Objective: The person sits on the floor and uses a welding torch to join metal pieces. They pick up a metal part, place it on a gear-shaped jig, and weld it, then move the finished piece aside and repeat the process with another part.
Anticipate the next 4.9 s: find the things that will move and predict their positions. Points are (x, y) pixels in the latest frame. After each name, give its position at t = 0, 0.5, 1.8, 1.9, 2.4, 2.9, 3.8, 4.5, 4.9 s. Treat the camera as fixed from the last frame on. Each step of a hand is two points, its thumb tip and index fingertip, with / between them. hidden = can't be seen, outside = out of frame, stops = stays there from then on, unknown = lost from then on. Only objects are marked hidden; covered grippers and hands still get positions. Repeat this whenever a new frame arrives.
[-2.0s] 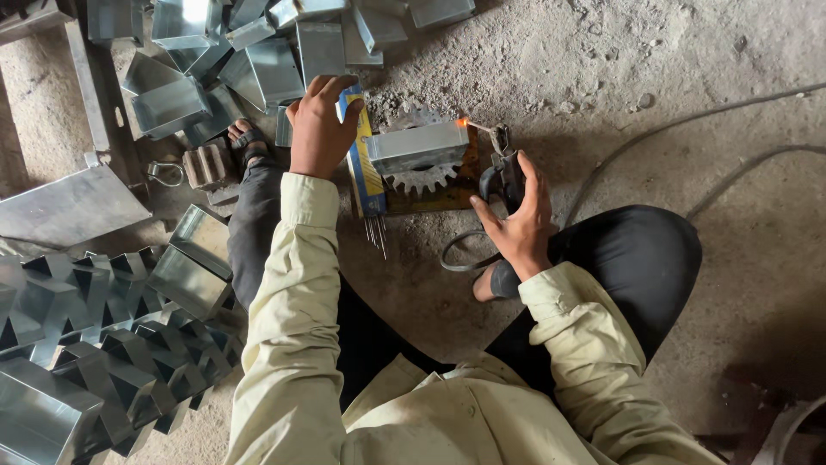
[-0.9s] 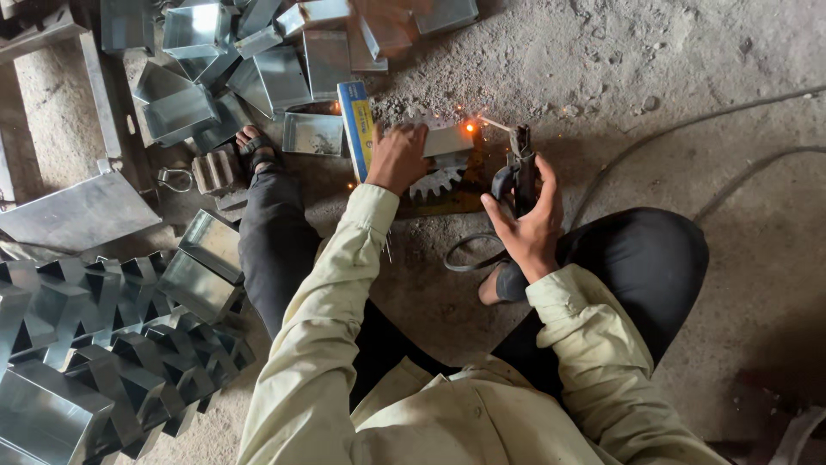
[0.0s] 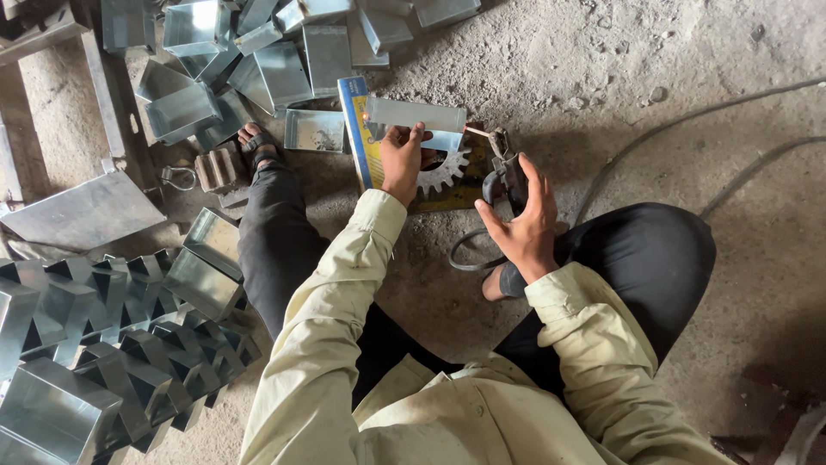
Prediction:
shallow sheet-metal box: (416, 123) (412, 125) (405, 109) (411, 117) (424, 141) (412, 151) (423, 146) (418, 119) (421, 124)
left hand: (419, 123)/(419, 129) (398, 110)/(397, 130) (419, 126)/(426, 123) (425, 126)/(432, 117) (429, 122)/(432, 106) (362, 85)/(362, 73) (434, 166)/(421, 117) (417, 121)/(414, 126) (407, 127)/(408, 138)

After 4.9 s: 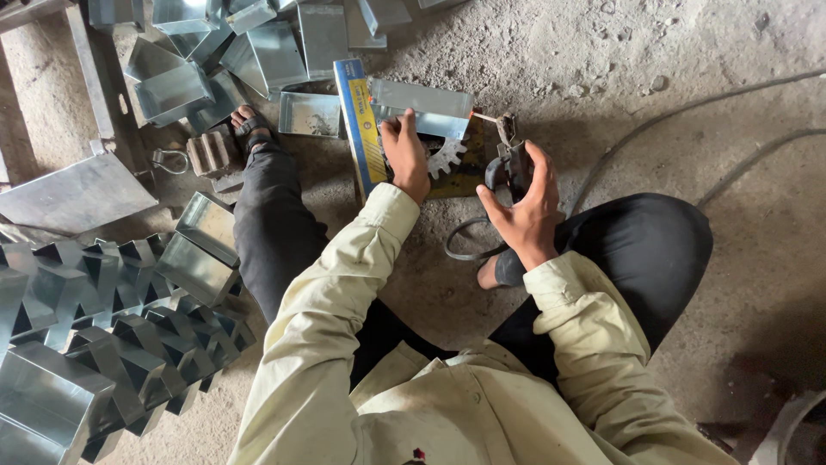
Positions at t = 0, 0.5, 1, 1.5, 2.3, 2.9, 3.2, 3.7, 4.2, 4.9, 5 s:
black welding electrode holder: (514, 163) (514, 158) (524, 153) (529, 170) (506, 176) (499, 170) (507, 174) (520, 171) (511, 161) stops
shallow sheet-metal box: (421, 107) (419, 107) (422, 106) (419, 79) hidden hidden hidden hidden hidden hidden hidden
shallow sheet-metal box: (209, 227) (209, 227) (209, 227) (209, 227) (202, 243) (177, 212) (61, 60) (424, 139) (430, 129) (424, 133) (424, 133)
left hand: (407, 111)/(407, 122) (388, 99)/(387, 116) (391, 110)/(395, 113) (385, 36)/(403, 41) (241, 251)/(207, 244) (209, 196)/(206, 200) (146, 90)/(119, 76) (406, 149)/(423, 113) (425, 146)/(421, 91) (345, 63)/(326, 35) (342, 61)/(318, 29)

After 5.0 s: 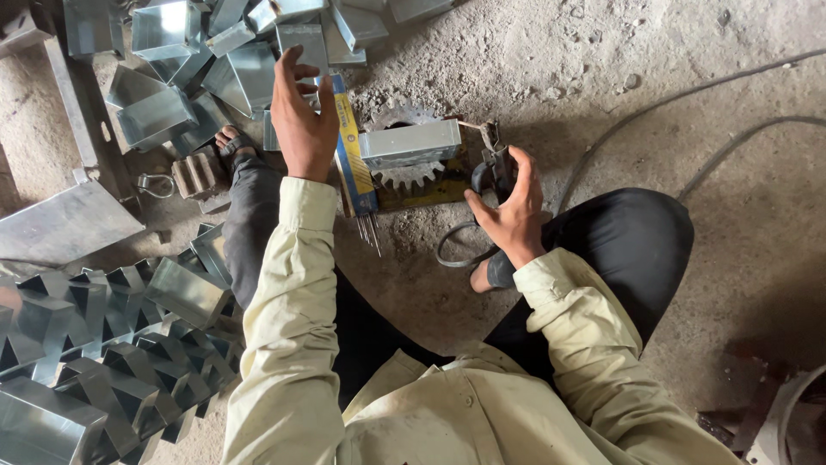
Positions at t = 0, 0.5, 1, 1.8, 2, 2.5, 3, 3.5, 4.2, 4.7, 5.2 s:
shallow sheet-metal box: (410, 145) (410, 145) (410, 145) (421, 132) (393, 94) (402, 118) (407, 118) (400, 118) (404, 118) (400, 110) (413, 129)
left hand: (325, 76)/(299, 46) (294, 78)/(278, 45) (295, 73)/(284, 48) (422, 143)/(409, 114) (408, 106)/(391, 100) (408, 114)/(403, 121) (358, 94)/(371, 113) (321, 93)/(330, 109) (395, 105)/(400, 117) (406, 127)/(415, 127) (418, 111)/(419, 96)

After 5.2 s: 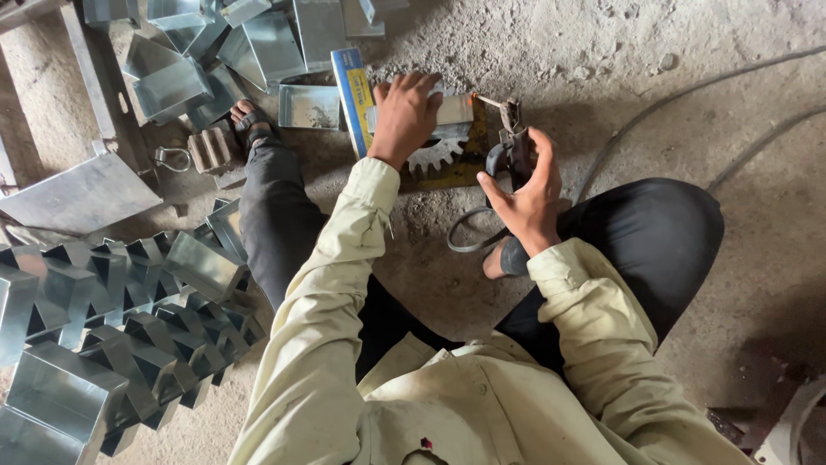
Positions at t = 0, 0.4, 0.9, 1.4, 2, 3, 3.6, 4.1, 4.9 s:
black welding electrode holder: (516, 149) (511, 151) (512, 147) (533, 140) (517, 148) (512, 150) (522, 145) (518, 138) (527, 153)
shallow sheet-metal box: (430, 111) (422, 120) (422, 120) (422, 120) (416, 98) (423, 99) (424, 99) (402, 100) hidden
left hand: (436, 92)/(437, 76) (328, 38)/(320, 20) (310, 53)/(282, 12) (420, 94)/(400, 56) (413, 84)/(409, 81) (392, 85)/(408, 113) (276, 81)/(307, 97) (397, 104)/(414, 111) (157, 102)/(141, 73)
right hand: (482, 174)/(532, 131) (478, 174)/(525, 131) (485, 175)/(526, 132) (493, 162)/(547, 123) (483, 172)/(532, 130) (484, 176)/(525, 132) (486, 169)/(534, 129) (485, 166)/(537, 122) (493, 171)/(545, 131)

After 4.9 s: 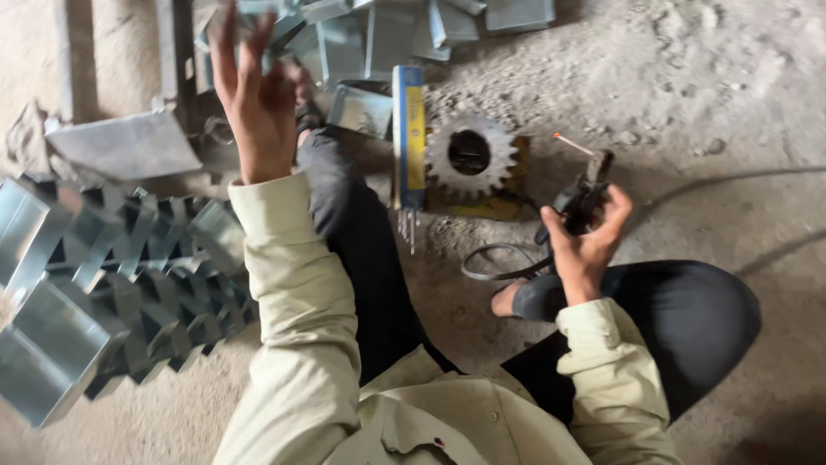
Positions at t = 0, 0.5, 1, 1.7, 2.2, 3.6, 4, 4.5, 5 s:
black welding electrode holder: (583, 200) (542, 202) (556, 207) (567, 204) (559, 201) (558, 208) (617, 209) (597, 194) (565, 200)
shallow sheet-metal box: (219, 235) (225, 237) (234, 177) (468, 147) (488, 158) (480, 164) (480, 164) (498, 110) (484, 132)
left hand: (254, 73)/(247, 42) (282, 236)/(273, 231) (251, 182)/(223, 170) (451, 159)/(456, 121) (472, 150)/(470, 110) (397, 83)/(391, 65) (414, 90)/(415, 75) (497, 134)/(478, 122) (479, 128)/(477, 137)
right hand: (545, 210)/(606, 184) (516, 220)/(557, 185) (527, 222)/(574, 187) (531, 216)/(586, 190) (524, 213)/(580, 184) (527, 220)/(572, 190) (607, 200)/(644, 189) (556, 209)/(596, 186) (527, 228)/(584, 190)

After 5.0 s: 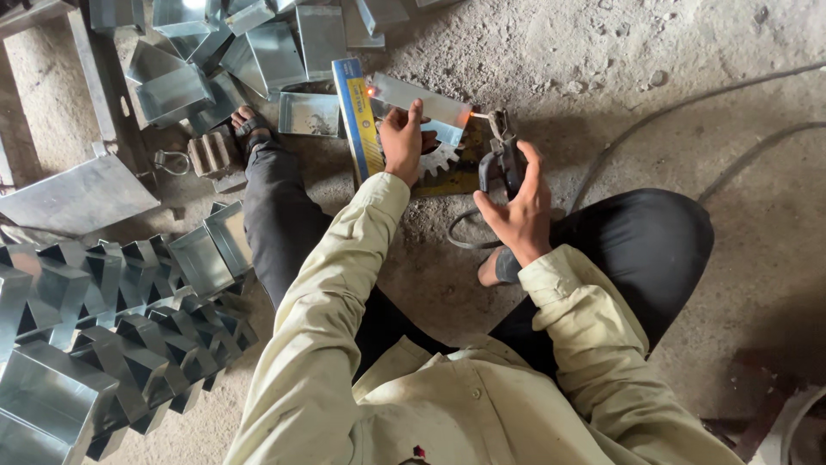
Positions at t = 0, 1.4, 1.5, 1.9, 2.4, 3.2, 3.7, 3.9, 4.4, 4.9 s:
shallow sheet-metal box: (419, 107) (419, 110) (419, 110) (418, 109) (420, 110) (420, 113) (413, 105) (418, 113) (434, 130) (420, 139)
left hand: (416, 105)/(417, 115) (306, 78)/(317, 97) (333, 88)/(344, 100) (397, 107)/(401, 113) (360, 95)/(372, 107) (400, 107)/(408, 116) (422, 143)/(425, 134) (429, 117)/(436, 112) (438, 119)/(439, 102) (350, 63)/(345, 46)
right hand: (479, 192)/(523, 143) (483, 187)/(531, 142) (483, 188)/(531, 142) (481, 193)/(523, 146) (482, 197)/(517, 150) (487, 191)/(535, 145) (490, 189)/(540, 145) (489, 189)/(539, 145) (484, 191)/(528, 145) (483, 193)/(522, 147)

